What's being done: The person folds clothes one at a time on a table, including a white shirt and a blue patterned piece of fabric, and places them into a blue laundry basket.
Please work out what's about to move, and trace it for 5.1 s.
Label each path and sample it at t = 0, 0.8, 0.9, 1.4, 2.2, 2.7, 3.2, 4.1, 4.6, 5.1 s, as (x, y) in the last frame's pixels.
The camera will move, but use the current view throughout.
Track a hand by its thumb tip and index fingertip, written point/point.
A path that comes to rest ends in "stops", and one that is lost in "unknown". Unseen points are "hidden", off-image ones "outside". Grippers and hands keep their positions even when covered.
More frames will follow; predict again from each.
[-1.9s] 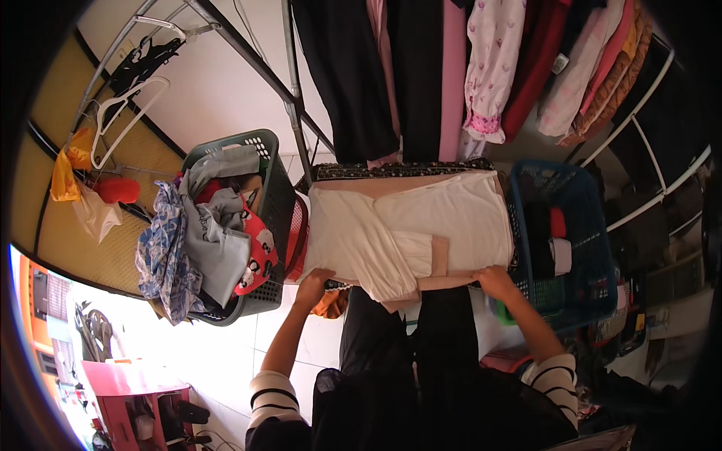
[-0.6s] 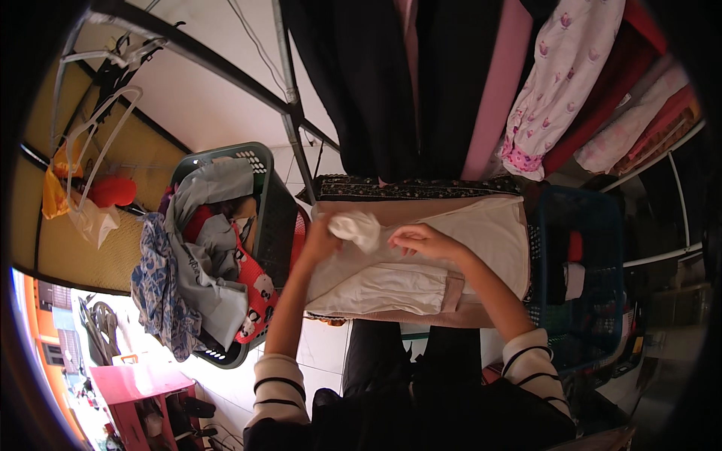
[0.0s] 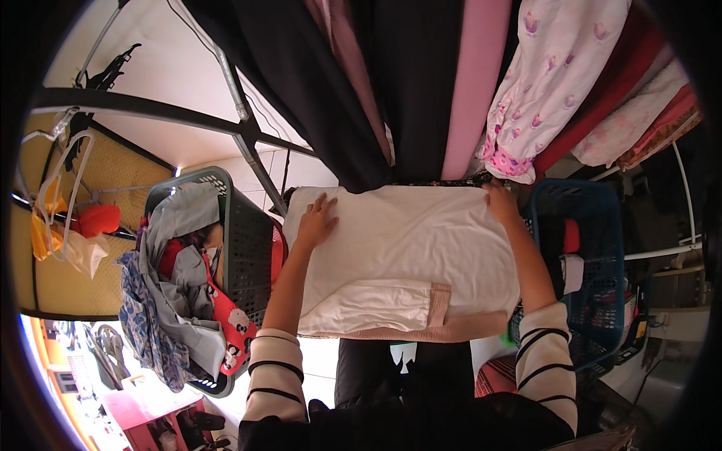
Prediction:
left hand: (335, 219)/(335, 198) (352, 231)/(341, 208) (353, 231)/(341, 208) (353, 230)/(342, 207) (323, 182)/(321, 176) (320, 145)/(328, 144) (301, 157)/(301, 158) (324, 245)/(321, 233) (319, 276)/(316, 261) (308, 297)/(309, 283)
right hand: (487, 193)/(487, 181) (460, 230)/(464, 205) (493, 209)/(501, 192) (496, 200)/(507, 183) (481, 203)/(477, 183) (482, 203)/(482, 189) (484, 198)/(483, 188) (499, 216)/(496, 206) (498, 216)/(497, 209) (509, 218)/(508, 212)

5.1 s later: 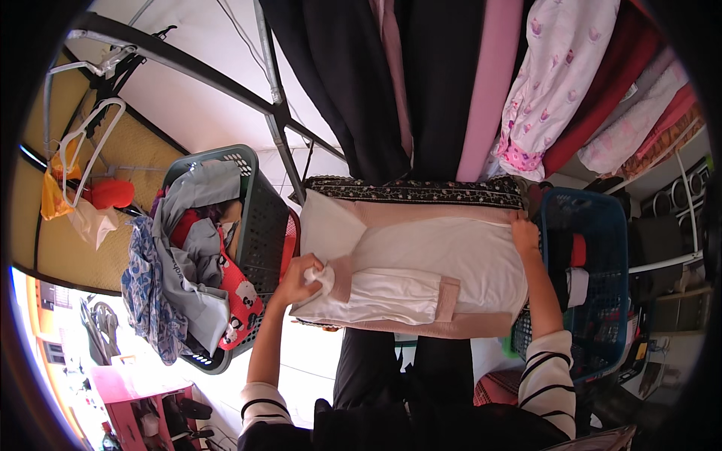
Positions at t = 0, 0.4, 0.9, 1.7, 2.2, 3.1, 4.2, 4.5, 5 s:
left hand: (317, 282)/(319, 268) (288, 257)/(287, 250) (302, 233)/(299, 229) (303, 198)/(296, 196) (353, 235)/(344, 216) (310, 320)/(303, 307) (314, 244)/(315, 228) (313, 245)/(318, 228) (315, 230)/(317, 214)
right hand: (516, 224)/(516, 218) (524, 213)/(527, 208) (516, 230)/(523, 221) (522, 220)/(531, 215) (485, 242)/(496, 220) (350, 262)/(347, 249) (413, 257)/(414, 232) (409, 243)/(406, 236) (437, 240)/(443, 226)

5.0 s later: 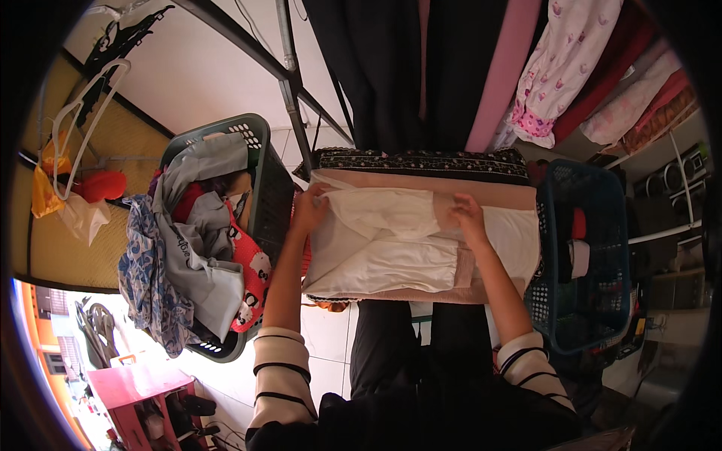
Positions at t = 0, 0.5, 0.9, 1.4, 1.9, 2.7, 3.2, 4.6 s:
beige and white long-sleeved shirt: (421, 238) (424, 236) (425, 237) (426, 240) (426, 240) (426, 238) (430, 234) (431, 225)
left hand: (326, 202)/(327, 186) (323, 191)/(328, 177) (317, 188)/(315, 176) (410, 234)/(402, 209) (385, 269)/(384, 244) (334, 292)/(336, 282) (306, 272)/(307, 269) (343, 255)/(343, 236)
right hand: (450, 209)/(455, 195) (477, 220)/(485, 209) (473, 225)/(482, 216) (431, 231)/(438, 206) (456, 271)/(467, 242) (503, 294)/(500, 285) (529, 272)/(529, 266) (501, 267)/(502, 250)

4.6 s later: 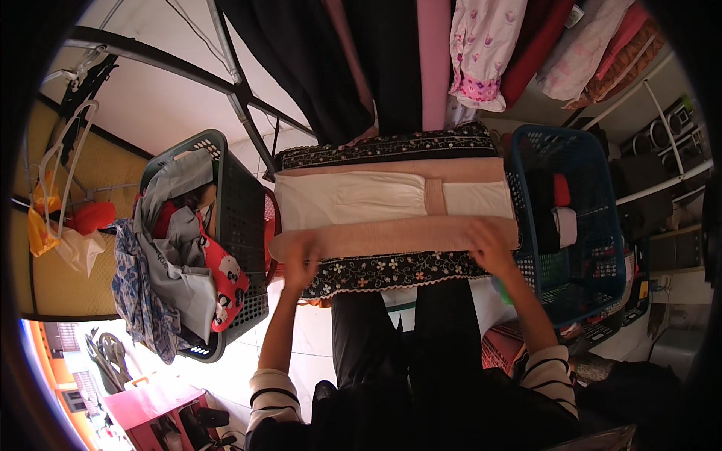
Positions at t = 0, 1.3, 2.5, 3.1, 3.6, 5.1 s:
left hand: (313, 251)/(309, 232) (288, 221)/(281, 208) (295, 253)/(312, 233) (278, 226)/(277, 220) (392, 231)/(388, 194) (287, 214)/(273, 192)
right hand: (476, 243)/(473, 226) (502, 211)/(503, 193) (498, 232)/(483, 221) (492, 198)/(492, 190) (418, 225)/(420, 191) (492, 204)/(490, 178)

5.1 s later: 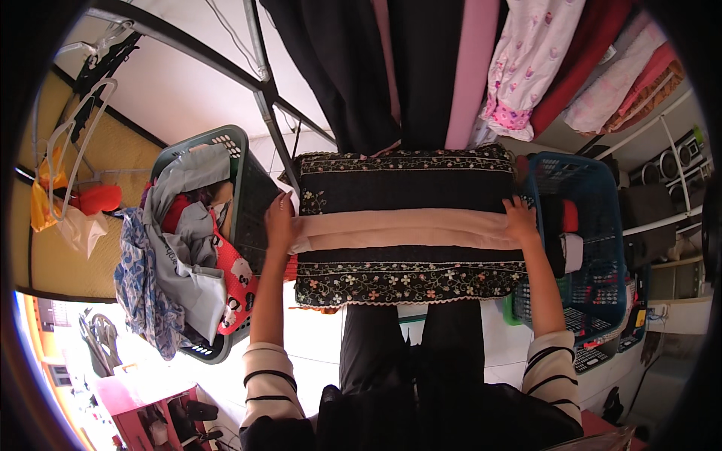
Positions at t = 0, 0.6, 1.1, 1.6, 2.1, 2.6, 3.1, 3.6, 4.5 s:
beige and white long-sleeved shirt: (404, 228) (400, 229) (405, 229) (420, 228) (423, 230) (413, 227) (430, 227) (437, 228) (418, 229)
left hand: (303, 217)/(291, 194) (307, 252)/(296, 251) (307, 226)/(291, 222) (351, 245)/(359, 220) (347, 253)/(340, 229) (343, 230)/(317, 223) (392, 234)/(376, 212) (390, 233)/(377, 215) (374, 240)/(349, 218)

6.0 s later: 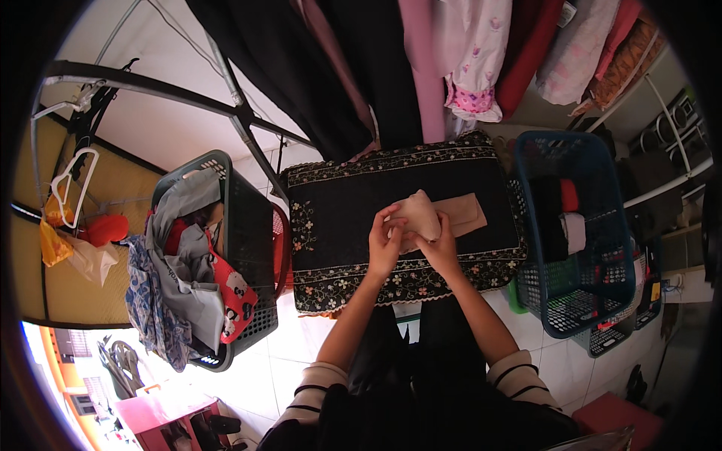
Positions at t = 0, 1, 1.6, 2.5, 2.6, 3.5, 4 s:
beige and white long-sleeved shirt: (429, 219) (437, 226) (446, 231) (457, 276) (460, 286) (558, 301) (561, 280)
left hand: (400, 223)/(398, 206) (435, 250)/(410, 237) (413, 224)/(429, 226) (450, 289)/(448, 216) (460, 294)/(463, 220) (558, 281)/(566, 250) (542, 267)/(546, 256)
right hand: (411, 234)/(431, 215) (434, 224)/(448, 205) (449, 206)/(447, 201) (460, 251)/(449, 237) (469, 256)/(457, 240) (568, 282)/(555, 265) (569, 270)/(567, 254)

